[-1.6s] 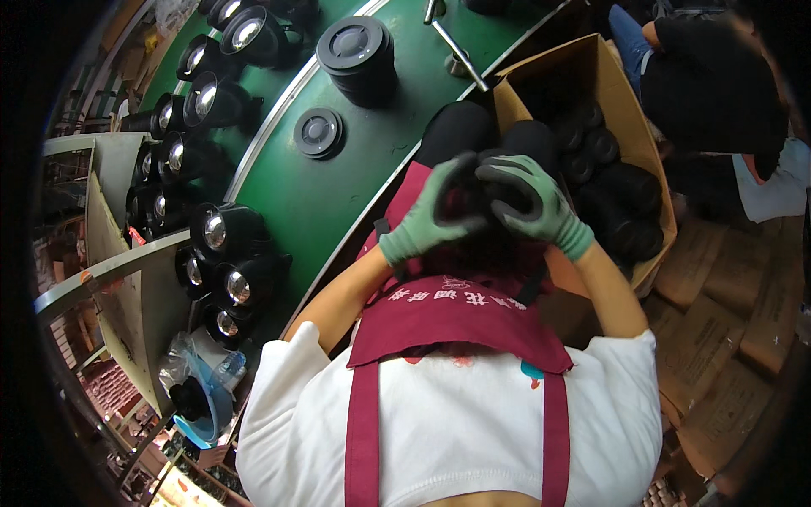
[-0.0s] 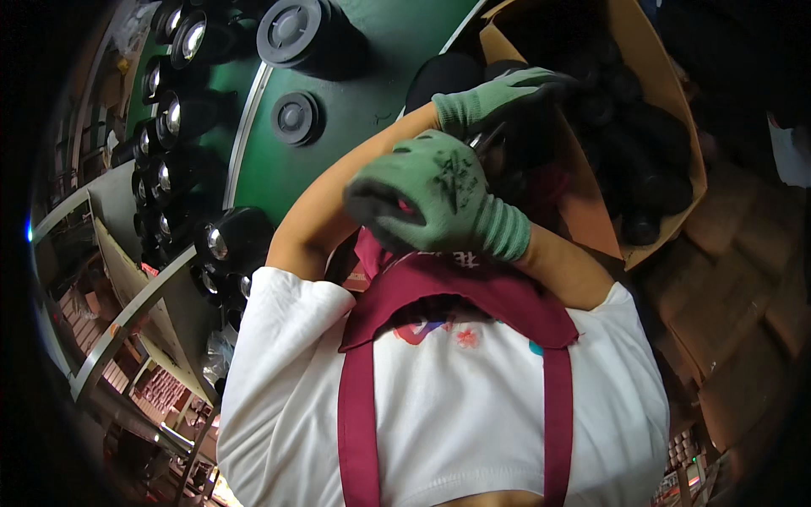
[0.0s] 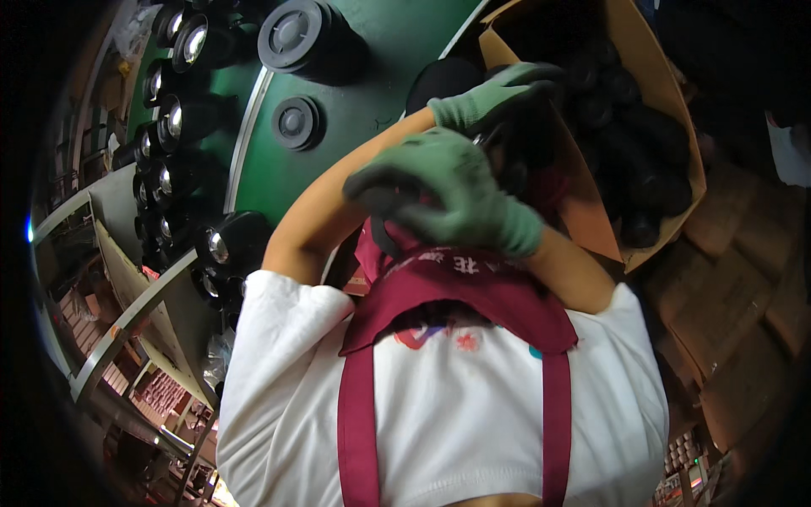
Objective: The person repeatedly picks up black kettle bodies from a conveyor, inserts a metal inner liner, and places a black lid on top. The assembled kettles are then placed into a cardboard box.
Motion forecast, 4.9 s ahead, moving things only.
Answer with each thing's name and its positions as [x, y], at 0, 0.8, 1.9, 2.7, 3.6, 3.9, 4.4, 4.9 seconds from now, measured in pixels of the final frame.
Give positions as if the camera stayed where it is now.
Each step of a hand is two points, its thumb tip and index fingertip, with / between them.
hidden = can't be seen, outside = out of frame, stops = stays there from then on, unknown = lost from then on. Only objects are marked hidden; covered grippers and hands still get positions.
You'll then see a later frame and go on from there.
black kettle body: [513, 152] [474, 200] [470, 178] [398, 116] outside outside outside outside
black kettle body: hidden hidden hidden hidden outside hidden hidden [316, 202]
metal T-handle wrench: [492, 137] [468, 152] [493, 141] [405, 4] stops
left hand: [528, 108]/[545, 72] [468, 172]/[475, 112] [531, 115]/[550, 87] [373, 168]/[342, 115] outside unknown
right hand: [401, 205]/[388, 176] [487, 121]/[496, 109] [492, 171]/[502, 187] [440, 13]/outside outside outside outside [509, 145]/[493, 100]

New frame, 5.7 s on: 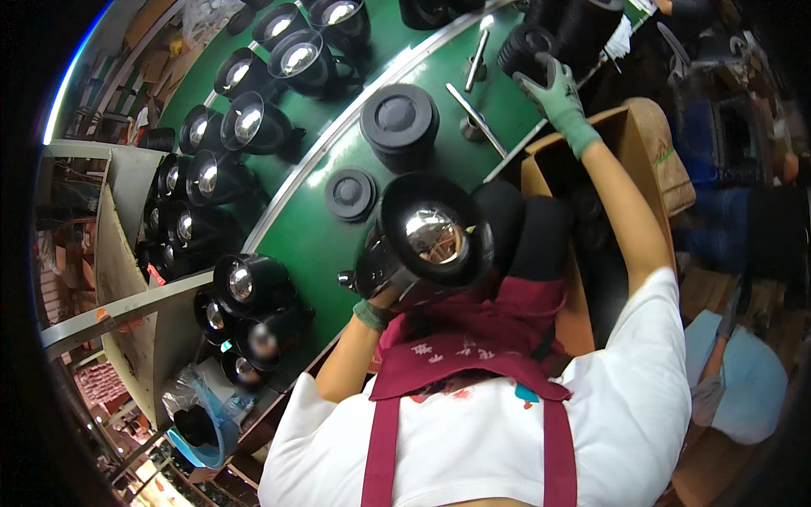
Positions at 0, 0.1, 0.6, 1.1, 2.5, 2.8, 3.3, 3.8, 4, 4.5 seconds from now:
black kettle body: [418, 241] [410, 229] [421, 208] [432, 246] [459, 346] [461, 334] [470, 323] [469, 357] [472, 326] [504, 332]
round black lid: [535, 43] [531, 44] [517, 72] [531, 188] [548, 306] [554, 285] [570, 281] [574, 302] [568, 274] [574, 286]
short stack of black lids: [525, 53] [523, 54] [512, 81] [519, 87] stops
left hand: [419, 267]/[422, 245] [415, 256]/[420, 236] [425, 247]/[425, 222] [400, 274]/[407, 247] [427, 305]/[445, 288] [417, 295]/[434, 276] [424, 299]/[437, 273] [416, 288]/[433, 264] [418, 273]/[423, 247] [422, 270]/[434, 252]
right hand: [524, 81]/[540, 56] [517, 58]/[545, 28] [507, 87]/[513, 51] [533, 238]/[534, 146] [522, 334]/[540, 253] [532, 315]/[555, 241] [554, 322]/[568, 249] [562, 324]/[556, 241] [565, 273]/[547, 241] [589, 266]/[560, 220]

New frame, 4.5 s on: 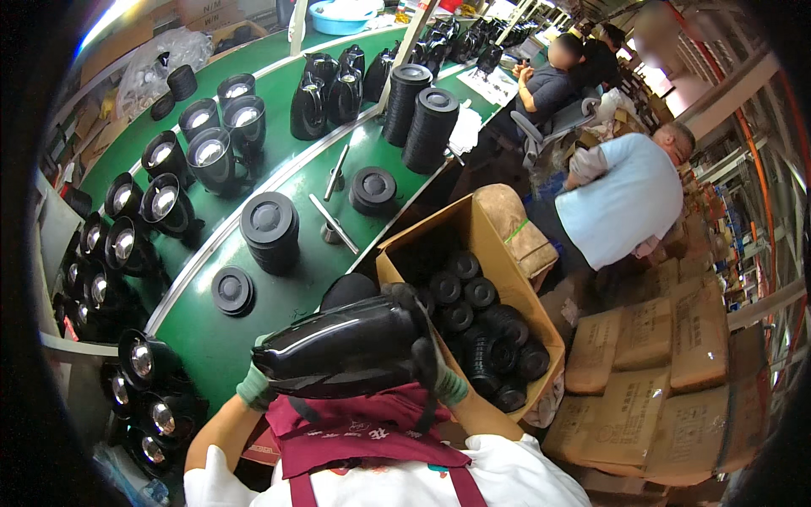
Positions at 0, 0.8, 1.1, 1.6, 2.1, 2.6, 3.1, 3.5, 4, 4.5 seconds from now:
black kettle body: [342, 351] [351, 353] [340, 337] [375, 341] [399, 321] [439, 342] [409, 372] [384, 363] [391, 357] [391, 357]
metal T-handle wrench: [332, 226] [332, 226] [332, 226] [332, 226] [332, 226] [332, 226] [332, 226] [342, 239] [391, 314] hidden
round black lid: [416, 332] [421, 323] [429, 320] [448, 326] [434, 340] [422, 352] [410, 363] [390, 348] [389, 336] hidden
left hand: [293, 342]/[302, 328] [303, 354]/[309, 322] [289, 333]/[301, 316] [338, 342]/[321, 289] [378, 340]/[348, 293] [402, 353]/[408, 315] [394, 398]/[390, 345] [376, 386]/[365, 321] [383, 303]/[378, 281] [391, 316]/[379, 311]
right hand: [423, 313]/[398, 286] [418, 329]/[406, 305] [421, 345]/[416, 318] [444, 319]/[427, 295] [434, 343]/[443, 310] [418, 352]/[433, 319] [434, 335]/[428, 321] [353, 227]/[352, 223] [409, 313]/[400, 298] [388, 309]/[374, 290]

